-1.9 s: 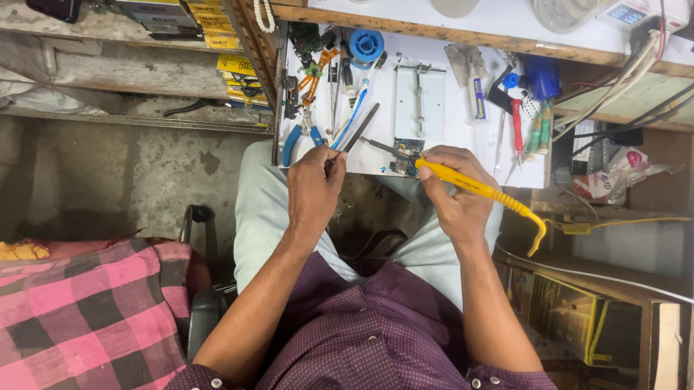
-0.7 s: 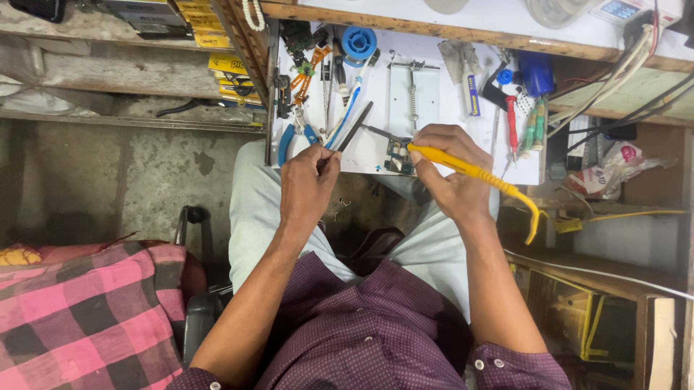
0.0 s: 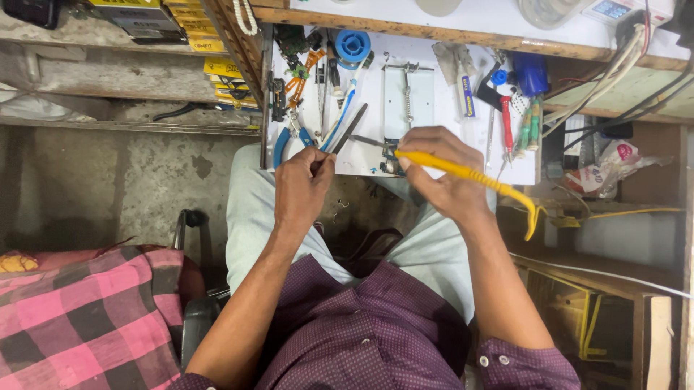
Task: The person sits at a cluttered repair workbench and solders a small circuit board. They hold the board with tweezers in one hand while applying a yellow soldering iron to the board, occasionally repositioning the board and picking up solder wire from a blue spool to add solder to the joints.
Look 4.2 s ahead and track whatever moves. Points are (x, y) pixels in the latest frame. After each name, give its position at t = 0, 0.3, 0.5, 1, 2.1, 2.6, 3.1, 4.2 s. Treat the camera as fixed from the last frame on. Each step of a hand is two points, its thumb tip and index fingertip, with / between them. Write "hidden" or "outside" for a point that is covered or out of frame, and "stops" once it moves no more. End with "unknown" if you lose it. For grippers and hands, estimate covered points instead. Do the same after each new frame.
yellow soldering iron: (432, 161) (432, 168) (431, 173) (425, 174) (540, 196) (567, 218) (562, 218) (553, 210)
left hand: (331, 157)/(328, 162) (332, 156)/(329, 160) (332, 157)/(329, 161) (331, 157)/(329, 162) (137, 68)/(117, 65) outside outside outside
right hand: (408, 157)/(407, 144) (402, 165)/(403, 153) (402, 166)/(406, 154) (401, 164)/(402, 156) (523, 191)/(537, 185) (555, 216)/(560, 215) (553, 220)/(555, 222) (543, 214)/(547, 216)

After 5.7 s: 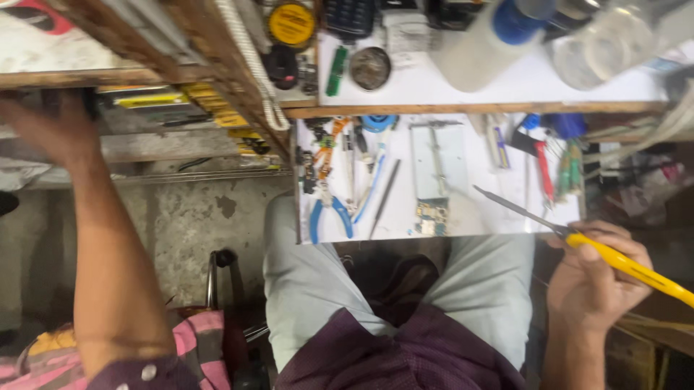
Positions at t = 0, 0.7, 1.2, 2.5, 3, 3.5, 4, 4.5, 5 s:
yellow soldering iron: (602, 251) (527, 257) (515, 250) (496, 191) (488, 196) (491, 188) (488, 190) (487, 187) (490, 174)
left hand: (57, 71)/outside (372, 231)/(357, 217) (369, 213)/(360, 216) (383, 201)/(377, 194) (382, 201)/(378, 196) stops
right hand: (587, 247)/(592, 244) (510, 253)/(518, 244) (490, 245)/(496, 235) (467, 189)/(472, 179) (463, 195)/(467, 185) (461, 194)/(464, 183) (461, 192)/(463, 182) (460, 189)/(463, 178) (459, 182)/(461, 171)

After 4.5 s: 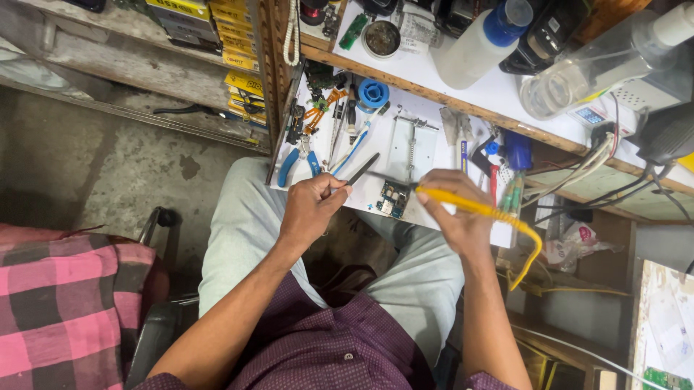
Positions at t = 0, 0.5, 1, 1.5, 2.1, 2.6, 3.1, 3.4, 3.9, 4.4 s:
yellow soldering iron: (445, 196) (449, 187) (472, 201) (440, 210) (431, 209) (438, 198) (438, 200) (471, 201) (503, 225) (498, 226)
left hand: (347, 190)/(345, 188) (346, 188)/(344, 188) (345, 191)/(339, 188) (338, 192)/(337, 193) (337, 191)/(336, 194) (336, 191)/(335, 195) (337, 190)/(336, 194) (339, 190)/(335, 195) (346, 186)/(334, 187) (345, 179)/(336, 174)
right hand: (422, 192)/(427, 183) (422, 187)/(426, 178) (448, 193)/(459, 186) (416, 204)/(423, 195) (410, 203)/(414, 194) (410, 198)/(414, 189) (412, 193)/(418, 184) (447, 194)/(456, 188) (519, 224)/(505, 217) (516, 227)/(499, 217)

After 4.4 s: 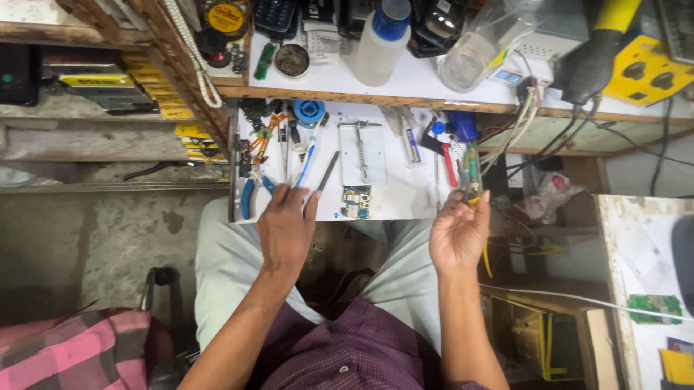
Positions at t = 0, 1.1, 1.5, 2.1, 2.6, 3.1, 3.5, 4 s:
yellow soldering iron: (473, 198) (470, 202) (474, 205) (445, 205) (397, 177) (388, 179) stops
blue solder wire spool: (308, 112) (308, 112) (308, 112) (310, 125) stops
blue and white toothbrush: (307, 159) (289, 143) hidden hidden hidden hidden hidden hidden
left hand: (315, 194)/(305, 192) (294, 159)/(283, 164) (305, 138)/(288, 110) (303, 141)/(304, 105) (301, 144)/(302, 112) (299, 150)/(302, 115) stops
right hand: (489, 194)/(471, 189) (485, 198)/(472, 193) (477, 198)/(468, 193) (428, 199)/(438, 191) (378, 173)/(387, 164) (368, 176)/(377, 165) stops

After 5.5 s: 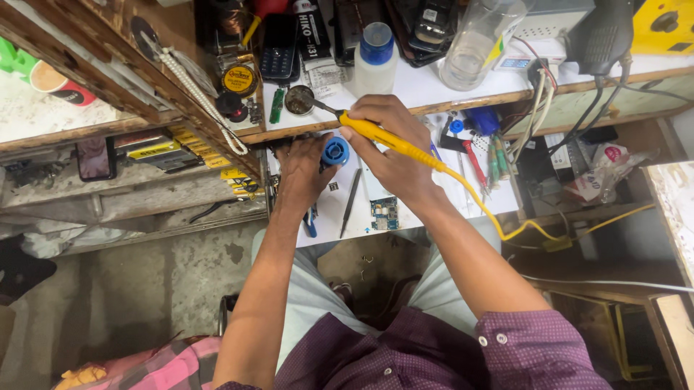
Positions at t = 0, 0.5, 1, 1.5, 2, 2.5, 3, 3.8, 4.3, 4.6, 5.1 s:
yellow soldering iron: (371, 130) (367, 128) (410, 143) (365, 124) (365, 125) (421, 126) (487, 157) (492, 177) (511, 177) (517, 184) (496, 215)
right hand: (344, 129)/(355, 115) (341, 129)/(351, 115) (386, 144)/(398, 128) (338, 125)/(344, 112) (338, 125)/(346, 110) (399, 127)/(413, 114) (494, 153)/(487, 149) (505, 176)/(492, 170) (529, 174)/(508, 170) (532, 181)/(511, 177) (490, 211)/(492, 206)

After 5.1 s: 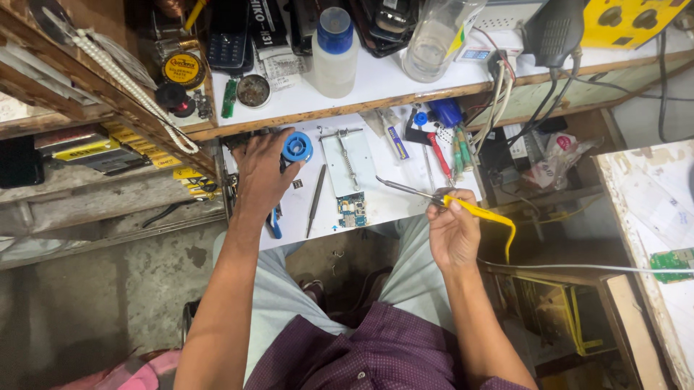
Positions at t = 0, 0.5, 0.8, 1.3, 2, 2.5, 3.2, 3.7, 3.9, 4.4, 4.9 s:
yellow soldering iron: (461, 205) (449, 214) (449, 215) (450, 213) stops
left hand: (301, 166)/(291, 131) (300, 168)/(290, 132) (299, 169)/(289, 132) (300, 168)/(290, 133) (301, 168)/(291, 132) (300, 169)/(296, 131) (301, 170)/(297, 131) (301, 170)/(293, 128) (298, 176)/(287, 143) (308, 245)/(299, 242) (308, 236)/(304, 237)
right hand: (454, 202)/(456, 196) (438, 213)/(442, 206) (438, 213)/(443, 206) (439, 211)/(443, 204) (436, 206)/(440, 198) (435, 205)/(439, 198) (436, 205)/(440, 198) (436, 205)/(441, 198) (437, 206)/(441, 199) stops

